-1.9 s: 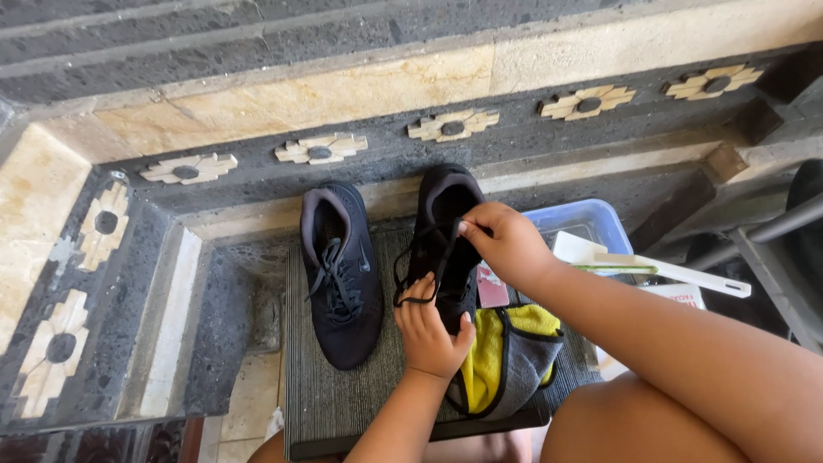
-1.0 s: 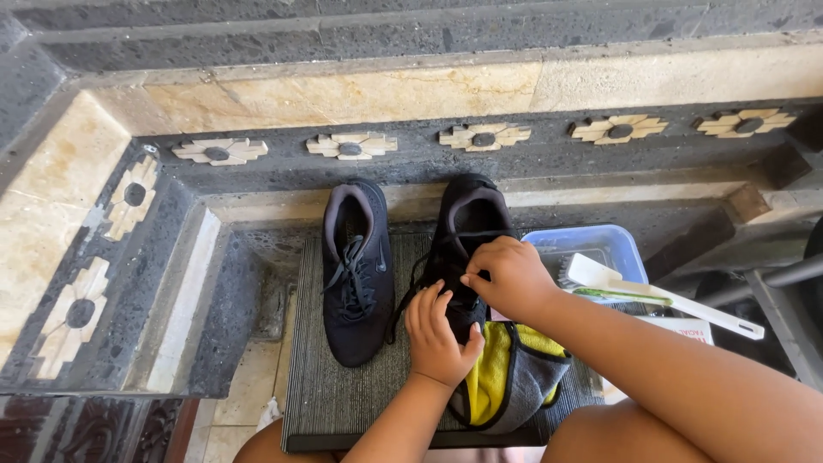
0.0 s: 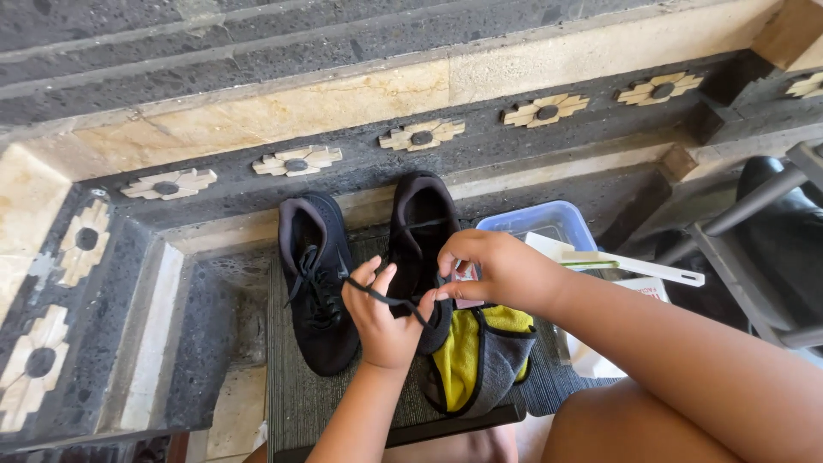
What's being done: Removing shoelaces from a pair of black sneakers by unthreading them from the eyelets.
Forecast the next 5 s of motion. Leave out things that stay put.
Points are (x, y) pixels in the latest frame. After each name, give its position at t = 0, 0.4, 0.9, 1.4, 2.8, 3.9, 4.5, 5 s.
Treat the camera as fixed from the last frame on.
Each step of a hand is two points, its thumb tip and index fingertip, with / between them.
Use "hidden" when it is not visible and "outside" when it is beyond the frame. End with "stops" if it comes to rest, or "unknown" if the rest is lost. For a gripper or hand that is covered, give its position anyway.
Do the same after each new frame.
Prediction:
black shoelace: (399, 302) (393, 296) (384, 284) (383, 304) (404, 267) (392, 308) (392, 294) (395, 301)
left hand: (434, 289)/(392, 266) (423, 299)/(407, 272) (394, 288)/(363, 243) (393, 310)/(387, 291) (380, 306)/(365, 290) (373, 304)/(384, 302) (389, 293)/(394, 293) (397, 302)/(400, 304)
right hand: (443, 292)/(444, 276) (422, 320)/(429, 298) (393, 273)/(377, 249) (412, 279)/(394, 270) (433, 236)/(428, 228) (421, 278)/(418, 269) (415, 290)/(426, 284) (415, 289)/(425, 284)

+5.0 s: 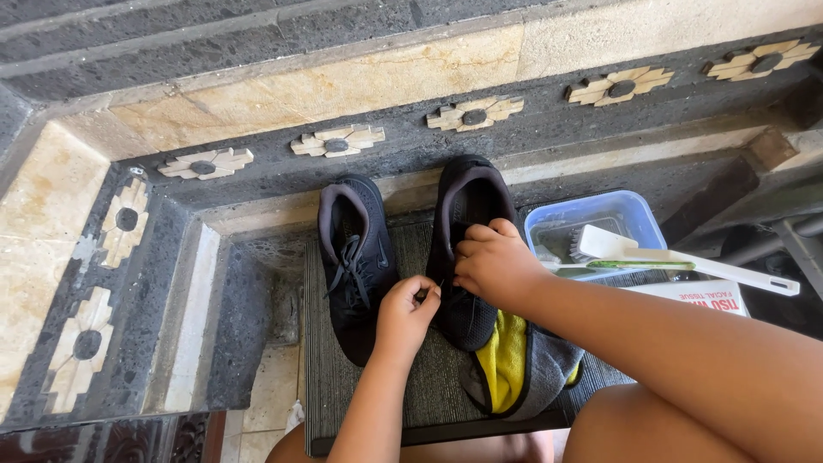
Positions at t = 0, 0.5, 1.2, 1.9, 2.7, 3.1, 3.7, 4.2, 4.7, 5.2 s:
right hand: (456, 278)/(466, 274) (457, 280)/(465, 274) (457, 280)/(466, 274) (456, 279)/(467, 274) (458, 281)/(467, 275) (457, 280)/(467, 274) (458, 277)/(464, 274) (470, 273)/(471, 267) (467, 272)/(462, 247) (464, 273)/(464, 258)

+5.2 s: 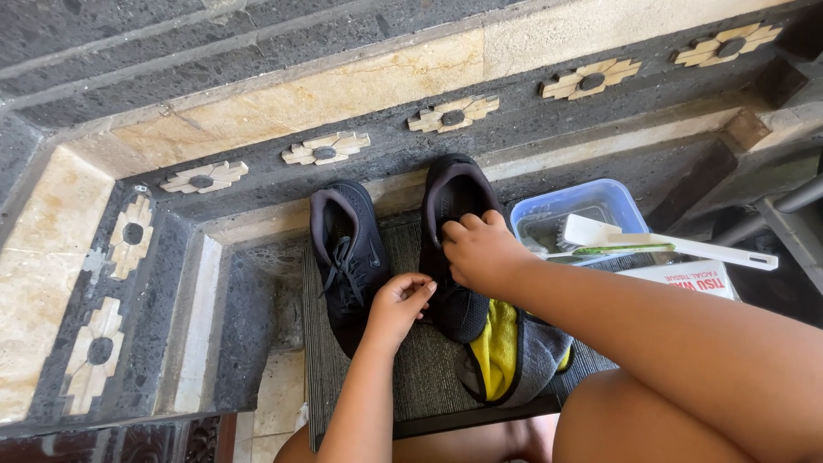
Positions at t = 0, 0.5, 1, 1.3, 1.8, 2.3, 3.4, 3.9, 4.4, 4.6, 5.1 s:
black shoelace: (435, 284) (434, 287) (432, 279) (441, 275) (445, 284) (454, 279) stops
left hand: (434, 287)/(432, 284) (433, 288)/(431, 285) (434, 281)/(434, 281) (440, 279)/(436, 277) (439, 284)/(432, 280) (475, 333)/(463, 294) (470, 320)/(464, 305) (462, 317)/(451, 287) (462, 317)/(453, 287) (460, 315)/(452, 285) (461, 317)/(461, 290)
right hand: (455, 266)/(454, 251) (456, 255)/(450, 234) (451, 268)/(452, 257) (456, 250)/(453, 244) (454, 269)/(456, 249) (456, 269)/(459, 256) (455, 274)/(457, 244) (454, 267)/(455, 249) (455, 238)/(448, 203) (455, 265)/(450, 232) (454, 258)/(454, 247)

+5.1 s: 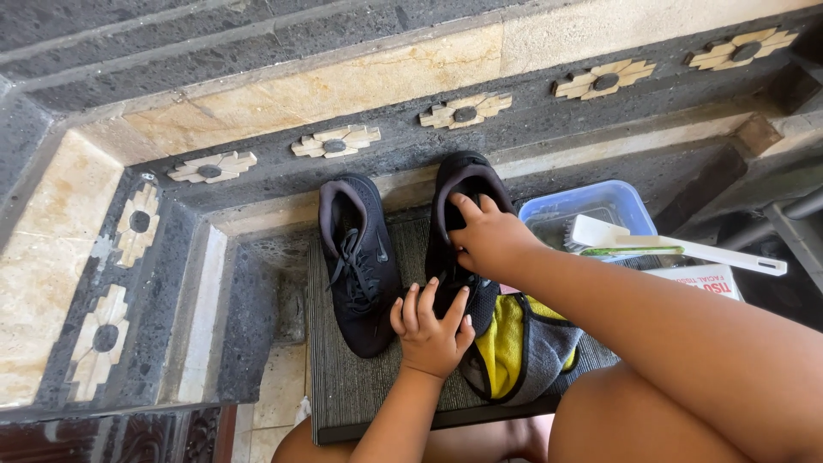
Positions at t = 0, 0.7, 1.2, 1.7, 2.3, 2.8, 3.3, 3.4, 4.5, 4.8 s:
black sneaker: (460, 243) (461, 244) (461, 243) (462, 245) (461, 248) (456, 248) (456, 245) (458, 241) (481, 257) (484, 258)
black shoelace: (468, 279) (468, 279) (461, 282) (460, 281) (445, 285) (443, 268) (437, 272) (432, 266) (494, 273) (495, 279)
left hand: (466, 319)/(467, 292) (462, 318)/(461, 306) (460, 316)/(459, 306) (455, 317)/(460, 308) (416, 307)/(428, 308) (416, 248)/(414, 262) (403, 256)/(402, 264) (399, 241)/(403, 250) (411, 253)/(423, 262) (460, 259)/(437, 243)
right hand: (461, 259)/(461, 248) (460, 271)/(460, 254) (460, 276)/(458, 254) (464, 252)/(462, 242) (460, 239)/(458, 235) (471, 251)/(458, 249) (442, 260)/(460, 253) (448, 273)/(473, 275) (500, 263)/(523, 261) (488, 265)/(513, 258)

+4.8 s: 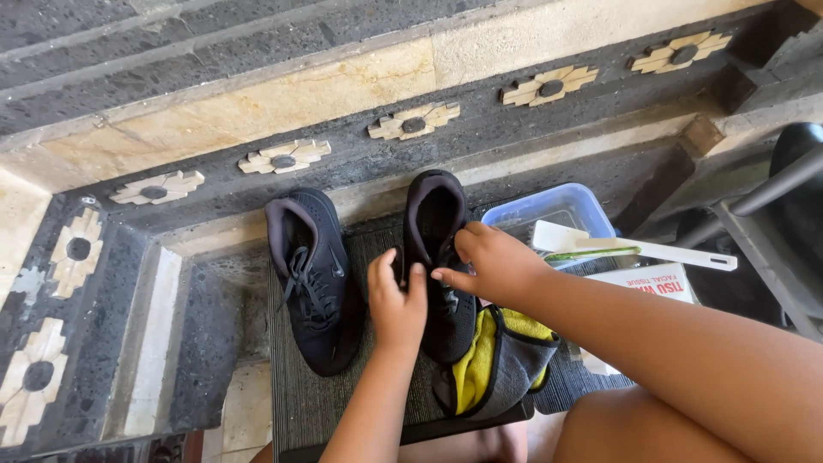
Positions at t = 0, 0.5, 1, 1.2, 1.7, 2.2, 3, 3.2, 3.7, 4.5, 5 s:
black sneaker: (440, 264) (438, 261) (414, 261) stops
black shoelace: (445, 286) (449, 282) (432, 279) (439, 278) (437, 255) (431, 270) (438, 266) (439, 266) (437, 274) (438, 283) (431, 278)
left hand: (416, 266)/(393, 251) (440, 261)/(396, 261) (415, 268)/(380, 268) (425, 259)/(383, 251) (432, 309)/(395, 296) (406, 300)/(386, 288) (441, 320)/(422, 280) (442, 318)/(422, 277) (443, 316)/(422, 275) (449, 323)/(427, 280) (449, 324)/(425, 282)
right hand: (441, 271)/(468, 263) (442, 267)/(465, 261) (438, 269)/(443, 269) (435, 273)/(448, 248) (453, 223)/(439, 233) (442, 267)/(438, 243) (449, 238)/(457, 237) (453, 257)/(445, 245) (445, 267)/(443, 261) (440, 272)/(438, 269) (441, 272)/(424, 247)

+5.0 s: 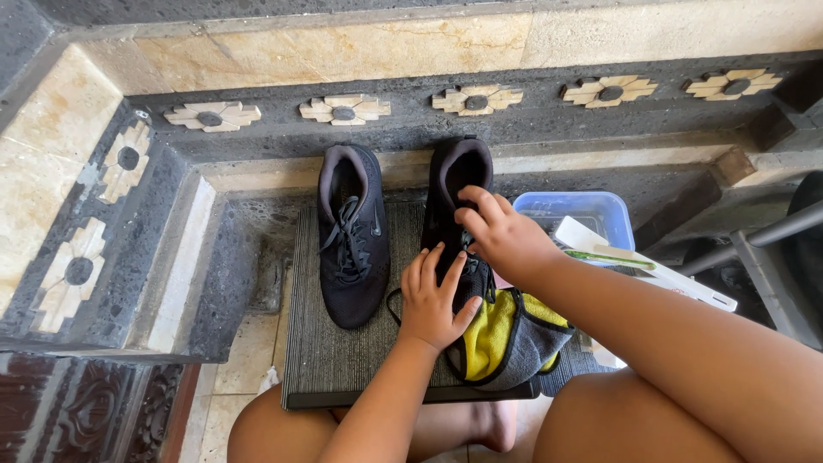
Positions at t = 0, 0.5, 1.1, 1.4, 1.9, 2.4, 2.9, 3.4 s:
right hand: (477, 250)/(469, 221) (483, 246)/(464, 200) (464, 244)/(483, 239) (466, 246)/(484, 241) (468, 239)/(474, 232) (464, 231)/(466, 229) (457, 217)/(461, 218) (458, 211)/(456, 215)

